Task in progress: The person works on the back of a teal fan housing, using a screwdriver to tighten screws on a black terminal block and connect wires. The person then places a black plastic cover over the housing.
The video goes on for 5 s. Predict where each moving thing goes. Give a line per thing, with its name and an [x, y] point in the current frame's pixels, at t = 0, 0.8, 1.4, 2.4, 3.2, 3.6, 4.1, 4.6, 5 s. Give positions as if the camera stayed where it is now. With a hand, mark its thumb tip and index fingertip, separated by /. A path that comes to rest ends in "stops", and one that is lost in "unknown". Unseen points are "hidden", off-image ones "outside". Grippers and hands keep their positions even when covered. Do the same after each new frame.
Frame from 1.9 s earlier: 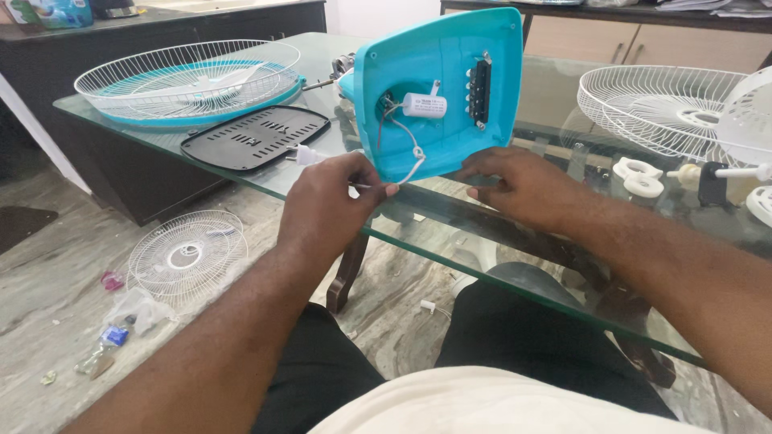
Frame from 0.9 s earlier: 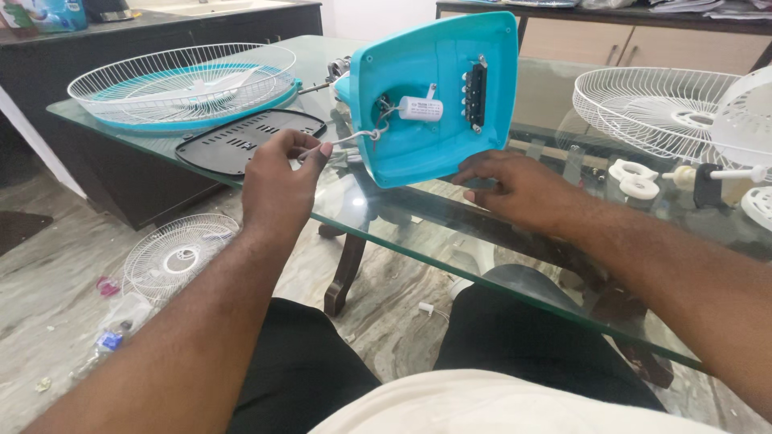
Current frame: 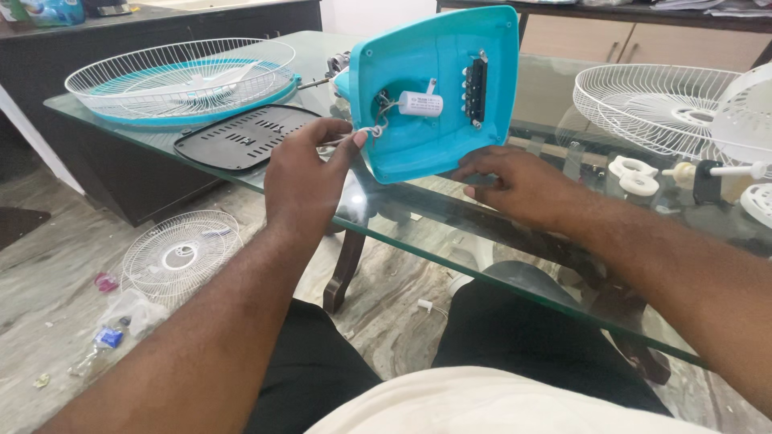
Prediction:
white power cord with plug: [341, 140] [374, 120] [353, 122] [384, 177] stops
black vented plastic cover: [249, 136] [249, 136] [249, 136] [249, 136] [232, 150] [221, 128] [223, 28] outside [430, 1]
small silver screws: [265, 125] [265, 125] [265, 125] [265, 125] [249, 137] [239, 118] [241, 24] [353, 10] outside
left hand: [365, 134]/[349, 126] [358, 125]/[353, 106] [338, 119]/[342, 100] [209, 144]/[154, 149] [189, 179]/[193, 180] [162, 157]/[172, 158] [110, 33]/[126, 41] outside outside/[313, 3]
right hand: [467, 192]/[455, 179] [466, 192]/[457, 178] [474, 189]/[469, 169] [475, 190]/[469, 178] [474, 190]/[468, 179] [475, 190]/[468, 178] [474, 189]/[467, 176] [480, 182]/[470, 173] [549, 101]/[534, 108]

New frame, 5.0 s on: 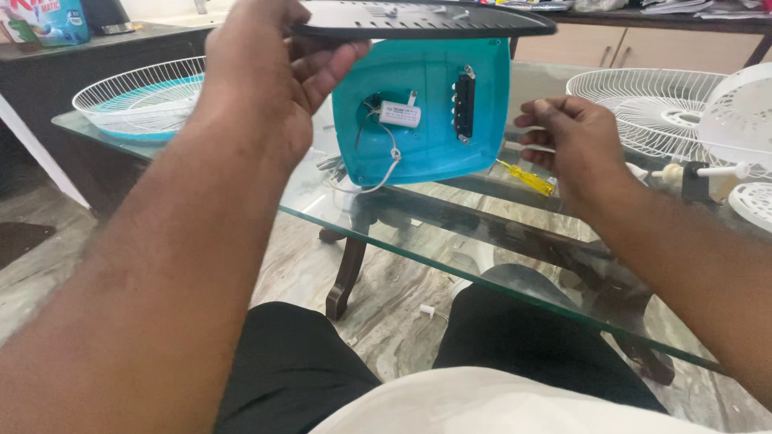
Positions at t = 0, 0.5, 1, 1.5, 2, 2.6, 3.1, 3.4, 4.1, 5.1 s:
black vented plastic cover: [416, 19] [525, 60] [527, 70] [553, 96] [572, 65] [596, 44] [416, 19] [414, 19] [413, 19] [388, 18]
small silver screws: [428, 14] [538, 56] [551, 78] [568, 126] [582, 161] [570, 154] [559, 169] [552, 180] [555, 176] [557, 174]
left hand: outside/[306, 21] [436, 58]/[445, 69] [485, 53]/[471, 52] [559, 27]/[522, 17] [558, 74]/[530, 7] [542, 75]/outside [359, 21]/outside [351, 15]/outside [348, 28]/outside [316, 21]/outside
right hand: [539, 107]/[525, 114] [661, 59]/[610, 59] [636, 85]/[596, 89] [590, 147]/[556, 137] [586, 139]/[558, 127] [575, 126]/[557, 127] [531, 163]/[541, 160] [537, 158]/[550, 173] [566, 172]/[555, 166] [586, 139]/[585, 134]

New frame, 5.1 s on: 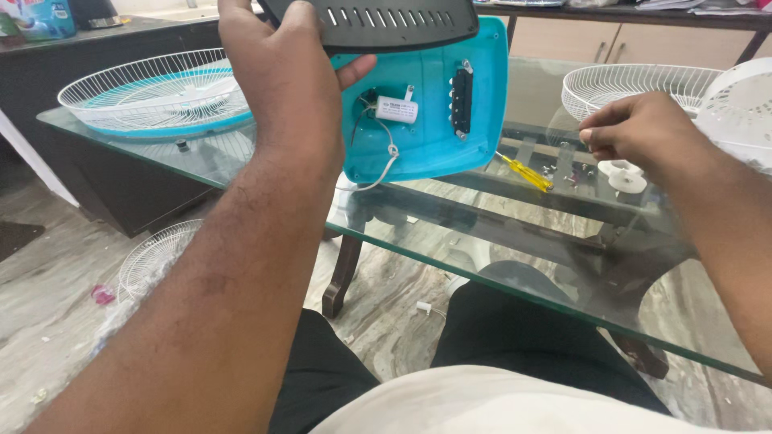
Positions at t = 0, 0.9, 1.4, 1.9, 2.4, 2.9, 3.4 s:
black vented plastic cover: [380, 12] [423, 51] [465, 86] [490, 45] [450, 123] [492, 228] [444, 95]
left hand: [307, 15]/outside [265, 27]/[265, 7] outside/[353, 24] [289, 0]/[328, 12] [387, 33]/[362, 20] [428, 134]/[418, 129] [368, 115]/[359, 111]
right hand: [581, 137]/[580, 132] [531, 104]/[592, 18] [534, 99]/[531, 60] [534, 105]/[531, 103] [558, 81]/[542, 107] [532, 105]/[505, 137] [535, 107]/[516, 114]

